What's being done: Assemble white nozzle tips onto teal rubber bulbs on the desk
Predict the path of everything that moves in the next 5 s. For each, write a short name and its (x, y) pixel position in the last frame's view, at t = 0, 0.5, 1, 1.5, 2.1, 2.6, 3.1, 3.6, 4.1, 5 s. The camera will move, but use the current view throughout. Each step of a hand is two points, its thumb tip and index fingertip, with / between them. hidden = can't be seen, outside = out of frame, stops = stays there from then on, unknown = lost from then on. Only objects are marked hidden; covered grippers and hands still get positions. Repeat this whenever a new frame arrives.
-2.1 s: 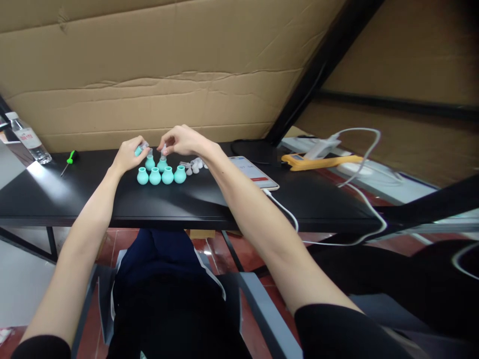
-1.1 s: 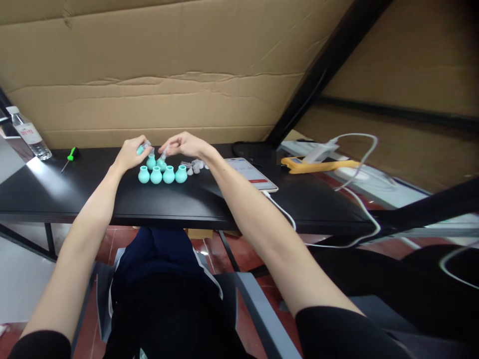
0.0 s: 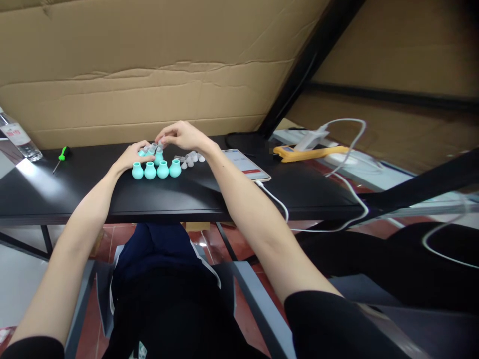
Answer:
teal rubber bulb with clear collar: (142, 153) (144, 152) (143, 153) (143, 151) (140, 150) (127, 138) (128, 141) stops
teal rubber bulb with clear collar: (150, 153) (150, 153) (150, 153) (150, 152) (147, 151) (136, 144) (137, 145) (139, 146) hidden hidden
white nozzle tip: hidden hidden hidden hidden hidden hidden hidden (177, 156) (157, 128) (149, 135)
left hand: (154, 159)/(149, 153) (157, 161)/(149, 153) (159, 161)/(148, 154) (158, 160)/(147, 152) (154, 159)/(146, 150) (141, 133)/(131, 139) (142, 133)/(133, 140) (144, 136)/(136, 141) (148, 143)/(142, 140) (144, 141)/(145, 138)
right hand: (158, 144)/(153, 146) (160, 141)/(158, 143) (156, 143)/(156, 145) (149, 142)/(155, 142) (151, 139)/(156, 146) (172, 149)/(168, 147) (175, 155)/(167, 156) (175, 160)/(172, 160) (159, 124)/(155, 127) (152, 137)/(147, 139)

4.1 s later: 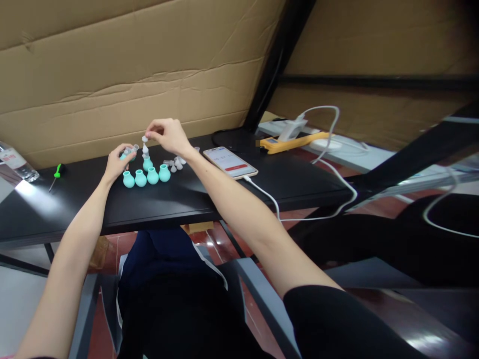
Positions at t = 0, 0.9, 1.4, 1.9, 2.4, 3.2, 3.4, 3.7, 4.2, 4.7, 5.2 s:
white nozzle tip: (144, 139) (137, 146) (139, 141) (136, 137) (132, 133) (137, 154) (137, 153) (132, 144) (132, 147) hidden hidden
white nozzle tip: hidden hidden hidden hidden (173, 168) (173, 168) (168, 158) (154, 120) (134, 145) (135, 150) (137, 150)
left hand: (138, 154)/(133, 151) (135, 152)/(135, 149) (136, 147)/(135, 145) (135, 143)/(133, 139) (131, 143)/(129, 138) (131, 162)/(132, 158) (130, 161)/(131, 157) (128, 153)/(128, 146) (127, 152)/(129, 147) (129, 156)/(134, 151) (131, 156)/(136, 150)
right hand: (146, 135)/(143, 138) (140, 148)/(137, 150) (138, 144)/(142, 144) (137, 137)/(134, 142) (144, 130)/(135, 123) (175, 170)/(171, 170) (168, 155)/(165, 157) (154, 119)/(150, 120) (137, 143)/(131, 149) (139, 148)/(133, 151) (141, 150)/(133, 152)

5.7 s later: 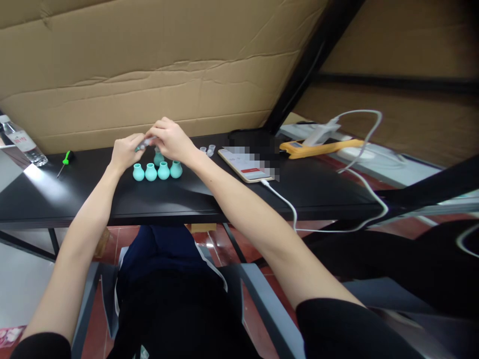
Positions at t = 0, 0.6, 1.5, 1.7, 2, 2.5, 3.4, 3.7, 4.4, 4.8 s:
teal rubber bulb with clear collar: (138, 148) (140, 150) (142, 151) (142, 151) (144, 152) (146, 152) (148, 153) (148, 153) (150, 156) (151, 156)
white nozzle tip: (149, 142) (151, 143) (152, 145) (152, 145) (154, 145) (156, 147) (157, 149) (157, 149) (160, 153) (161, 155)
left hand: (141, 147)/(146, 141) (143, 149)/(147, 147) (146, 151)/(149, 149) (146, 151)/(150, 149) (148, 152)/(152, 148) (150, 153)/(153, 150) (151, 153)/(154, 151) (151, 154)/(154, 152) (152, 157)/(153, 157) (152, 159)/(153, 158)
right hand: (149, 141)/(144, 143) (151, 144)/(146, 146) (152, 146)/(147, 148) (153, 147)/(148, 148) (150, 149)/(149, 148) (153, 150)/(151, 149) (152, 152)/(152, 150) (156, 153)/(152, 151) (158, 156)/(155, 155) (156, 158)/(156, 156)

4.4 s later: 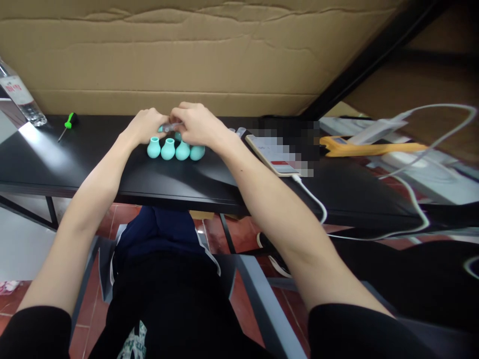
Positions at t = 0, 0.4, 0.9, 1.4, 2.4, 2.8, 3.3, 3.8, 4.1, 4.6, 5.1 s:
teal rubber bulb with clear collar: (162, 129) (163, 130) (162, 130) (159, 124) (155, 119) (155, 120) (156, 113) (151, 112) (150, 114) stops
white nozzle tip: (175, 127) (175, 129) (175, 128) (172, 118) (173, 113) (173, 113) (176, 110) (192, 104) (194, 111) (201, 120) (199, 128)
left hand: (165, 130)/(165, 131) (163, 133)/(165, 132) (165, 131)/(166, 132) (164, 124)/(164, 126) (162, 120)/(160, 121) (162, 121)/(161, 122) (157, 117)/(167, 111) (158, 113)/(155, 111) (156, 115)/(154, 113) (155, 117)/(153, 115) (156, 120)/(153, 117)
right hand: (172, 129)/(169, 128) (169, 132)/(170, 129) (170, 130)/(169, 129) (167, 123)/(165, 119) (170, 118)/(166, 116) (170, 118)/(166, 118) (168, 116)/(168, 116) (193, 107)/(188, 113) (193, 113)/(193, 116) (200, 118)/(202, 118) (185, 125)/(194, 127)

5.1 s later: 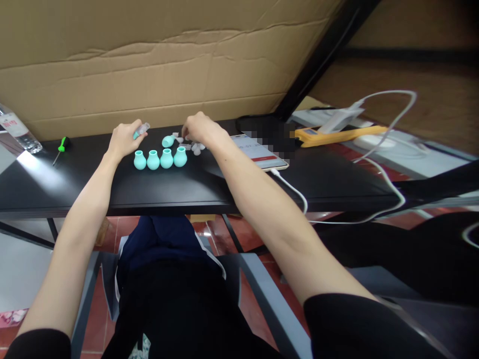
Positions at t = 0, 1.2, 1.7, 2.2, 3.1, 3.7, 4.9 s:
teal rubber bulb: (168, 141) (167, 140) (166, 141) (162, 142) (166, 144) hidden (156, 142)
left hand: (143, 136)/(140, 134) (142, 137)/(140, 136) (143, 137)/(140, 136) (142, 138)/(140, 136) (143, 138)/(138, 137) (150, 141)/(145, 135) (153, 147)/(147, 140)
right hand: (171, 136)/(180, 137) (179, 134)/(172, 135) (174, 136)/(163, 137) (163, 141)/(156, 144) (164, 141)/(152, 123) unknown

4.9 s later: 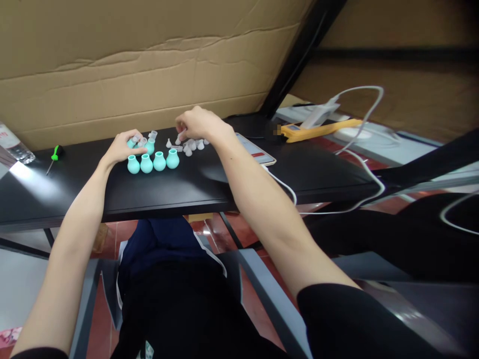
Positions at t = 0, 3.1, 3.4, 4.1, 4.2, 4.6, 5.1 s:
teal rubber bulb with clear collar: (132, 143) (126, 143) (126, 140) (129, 145) (130, 144) (135, 138) (138, 135)
teal rubber bulb with clear collar: (141, 146) hidden hidden (139, 145) (138, 142) (133, 128) (132, 126)
right hand: (170, 139)/(176, 133) (173, 128)/(178, 125) (156, 133)/(154, 129) (155, 146)/(151, 148) (153, 142)/(148, 143) (143, 141)/(142, 138) (141, 142)/(138, 134)

